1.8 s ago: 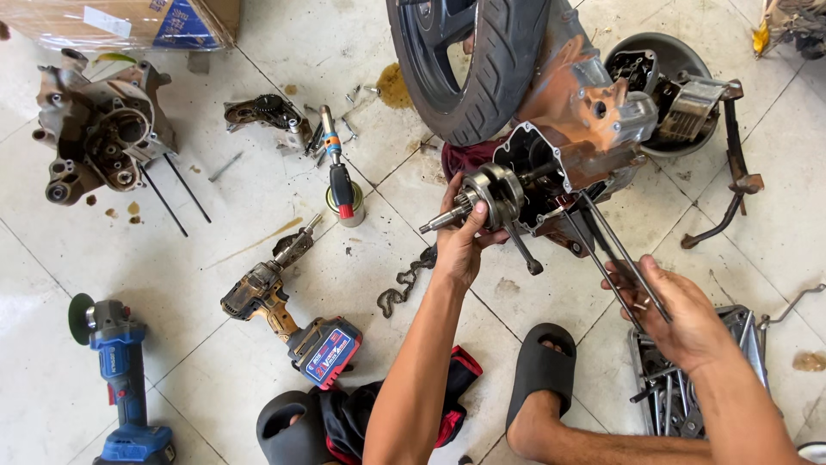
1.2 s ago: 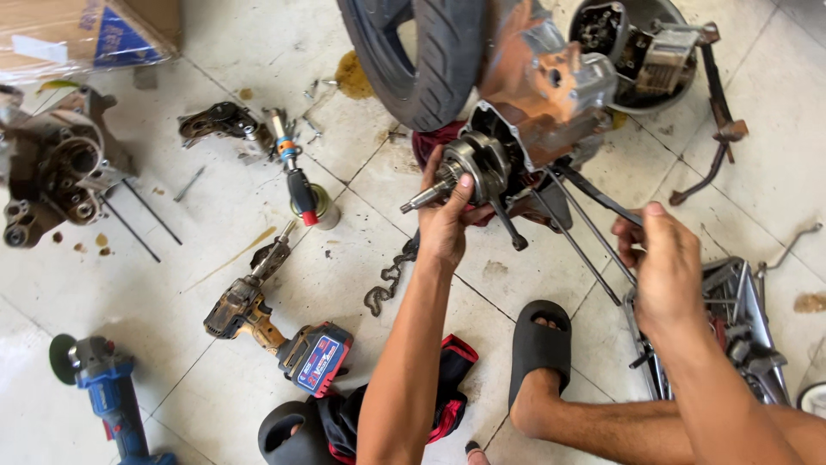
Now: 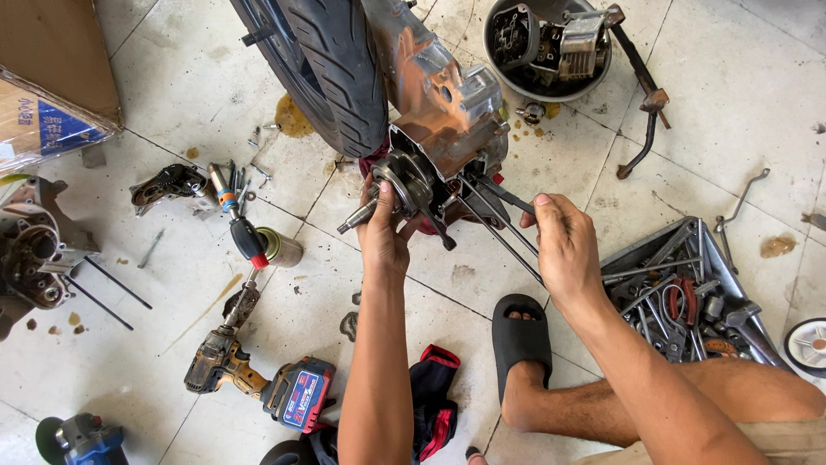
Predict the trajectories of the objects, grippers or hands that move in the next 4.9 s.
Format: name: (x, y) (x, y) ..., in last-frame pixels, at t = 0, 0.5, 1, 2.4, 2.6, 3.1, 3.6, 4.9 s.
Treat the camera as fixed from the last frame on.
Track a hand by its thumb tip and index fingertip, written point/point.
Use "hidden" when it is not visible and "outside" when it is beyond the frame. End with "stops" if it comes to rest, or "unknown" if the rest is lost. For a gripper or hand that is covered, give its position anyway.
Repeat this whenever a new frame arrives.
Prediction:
scooter engine case with rear wheel: (413, 87) (421, 82) (425, 81) (431, 90) (432, 90) (433, 87) (431, 89) (427, 81)
left hand: (387, 187)/(372, 181) (384, 175)/(373, 168) (389, 172)/(375, 166) (386, 175)/(389, 183) (386, 173)/(393, 183) (390, 176)/(380, 200) (386, 177)/(373, 181) (382, 174)/(367, 183)
right hand: (542, 208)/(523, 237) (543, 208)/(523, 240) (539, 209)/(522, 240) (509, 217)/(505, 229) (503, 221)/(498, 245) stops

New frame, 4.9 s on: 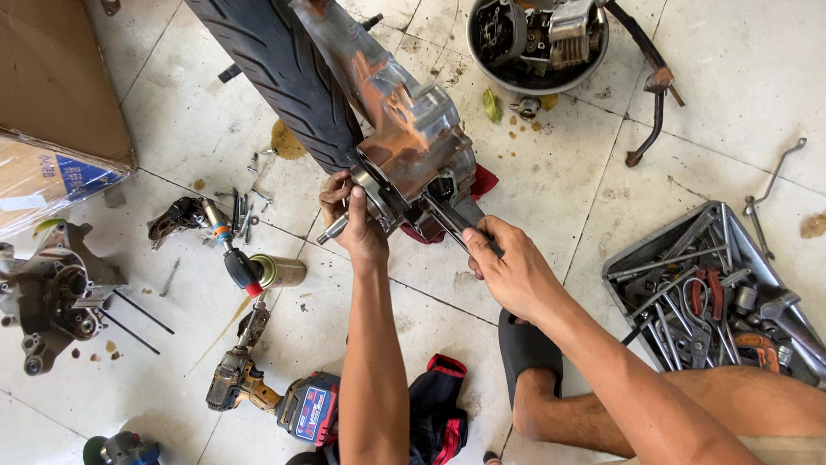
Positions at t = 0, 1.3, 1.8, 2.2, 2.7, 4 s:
scooter engine case with rear wheel: (381, 101) (351, 84) (355, 93) (358, 84) stops
left hand: (356, 193)/(344, 203) (371, 204)/(356, 185) (338, 255)/(339, 186) (395, 228)/(361, 198) (406, 226)/(356, 197) (405, 224)/(347, 183)
right hand: (469, 235)/(469, 260) (366, 159)/(370, 172) (433, 239)/(427, 236) (443, 234)/(438, 234) (439, 252)/(448, 237) (439, 262)/(448, 250)

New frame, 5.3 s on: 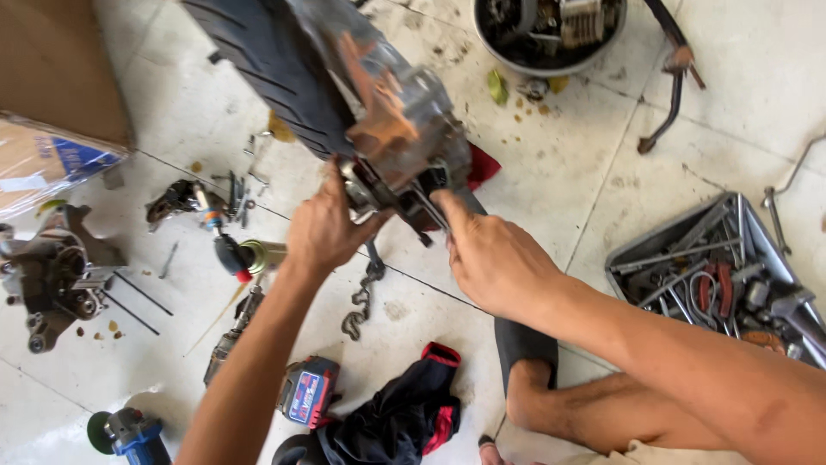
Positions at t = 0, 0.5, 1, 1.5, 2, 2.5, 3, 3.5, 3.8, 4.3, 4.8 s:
scooter engine case with rear wheel: (365, 88) (380, 96) (377, 99) (411, 163) (411, 161) (404, 148) (400, 136) (390, 126) (388, 122) (382, 125) (381, 121)
left hand: (389, 218)/(336, 163) (391, 219)/(331, 158) (397, 222)/(334, 166) (395, 200)/(341, 156) (387, 208)/(343, 155) (387, 216)/(343, 160) (393, 214)/(342, 162) (389, 213)/(340, 162) (385, 218)/(338, 161) stops
right hand: (458, 252)/(446, 215) (479, 283)/(475, 281) (426, 237)/(415, 253) (459, 243)/(416, 246) (442, 224)/(422, 254) (424, 247)/(427, 258) (423, 247)/(441, 262) (437, 220)/(420, 256) (428, 227)/(423, 256) (430, 235)/(420, 263) (424, 232)/(417, 261)

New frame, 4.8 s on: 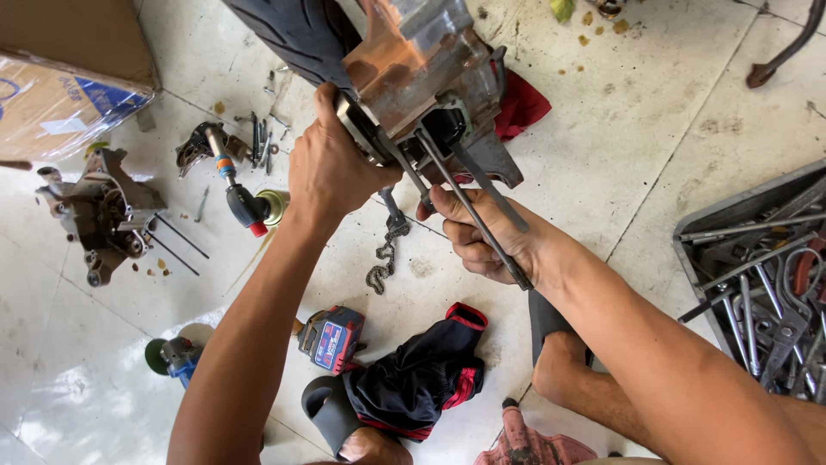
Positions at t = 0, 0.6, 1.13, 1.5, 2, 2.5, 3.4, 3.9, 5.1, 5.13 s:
scooter engine case with rear wheel: (391, 45) (385, 39) (377, 19) (360, 8) (377, 17) (393, 89) (374, 66) (388, 62) outside outside
left hand: (394, 174)/(334, 99) (406, 186)/(342, 113) (407, 185)/(344, 110) (396, 182)/(331, 111) (403, 182)/(336, 108) (386, 177)/(334, 105) (405, 167)/(333, 104) (394, 174)/(338, 107) (397, 188)/(343, 116) (397, 188)/(343, 116)
right hand: (436, 190)/(429, 223) (433, 193)/(465, 223) (428, 195)/(456, 228) (429, 193)/(451, 234) (485, 214)/(464, 178) (457, 188)/(475, 167) (508, 145)/(519, 177) (481, 194)/(499, 175) (503, 231)/(513, 271) (500, 231)/(508, 271)

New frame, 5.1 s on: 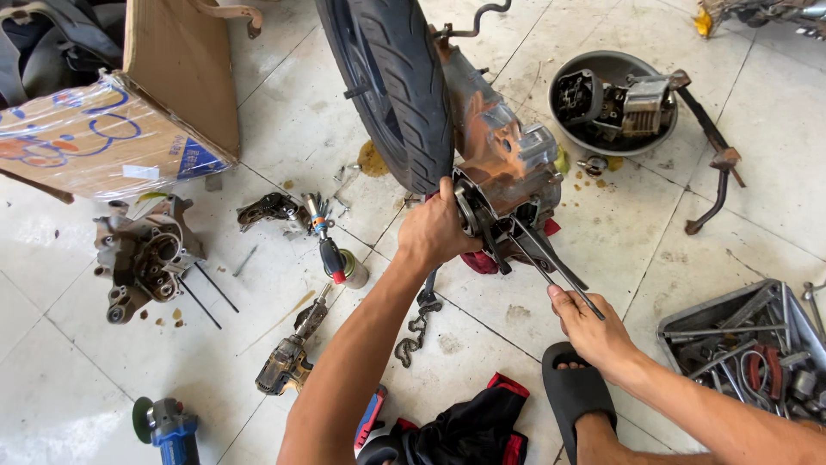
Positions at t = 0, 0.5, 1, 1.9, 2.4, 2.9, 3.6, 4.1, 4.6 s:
steel crankshaft with connecting rod: (471, 209) (473, 210) (467, 215) (422, 218) (443, 215) (450, 215) (455, 214) (453, 219) (445, 218)
scooter engine case with rear wheel: (472, 121) (474, 121) (472, 126) (451, 124) (479, 111) (485, 107) (483, 114) (481, 116) (475, 113)
ball-peen hammer: hidden hidden hidden outside (759, 345) (597, 224) (611, 218) (599, 236) (587, 239)
left hand: (483, 253)/(448, 199) (483, 253)/(446, 201) (477, 260)/(442, 201) (424, 263)/(393, 204) (443, 262)/(410, 203) (453, 262)/(421, 203) (460, 258)/(429, 205) (456, 260)/(427, 205) (449, 265)/(421, 206)
right hand: (557, 296)/(561, 330) (555, 294)/(553, 332) (537, 312)/(546, 344) outside unknown

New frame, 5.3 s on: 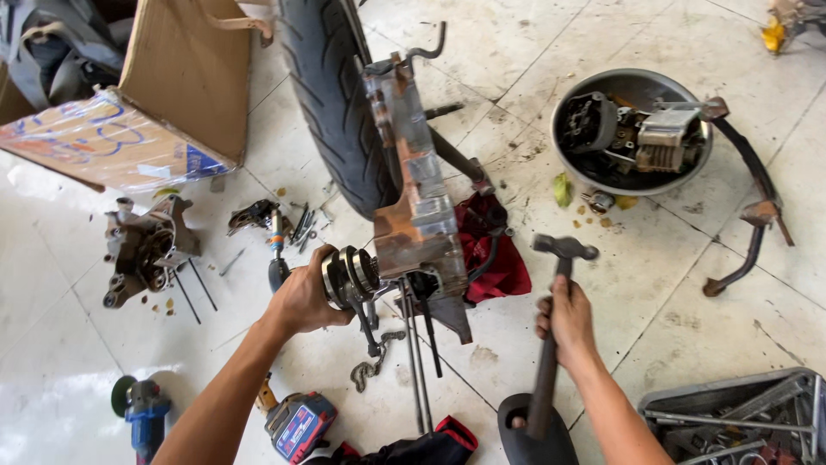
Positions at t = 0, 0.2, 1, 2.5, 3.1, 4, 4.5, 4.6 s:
steel crankshaft with connecting rod: (348, 278) (321, 289) (225, 414) outside outside outside hidden hidden
ball-peen hammer: (556, 316) (586, 359) (564, 413) stops
gas torch on canister: (279, 271) (279, 271) (279, 271) (279, 271) (279, 271) (287, 272) (292, 330) (291, 328)
left hand: (352, 319)/(336, 261) (332, 331)/(315, 270) (261, 450)/(224, 404) outside/(201, 463) (245, 345)/(224, 311) (299, 284)/(283, 291) (299, 341)/(290, 347) (306, 348)/(290, 340)
right hand: (562, 282)/(550, 295) (570, 334)/(576, 353) (497, 350)/(499, 367) (567, 403)/(594, 391) (407, 436)/(413, 400) outside (412, 455)/(412, 436) (385, 420)/(377, 400)

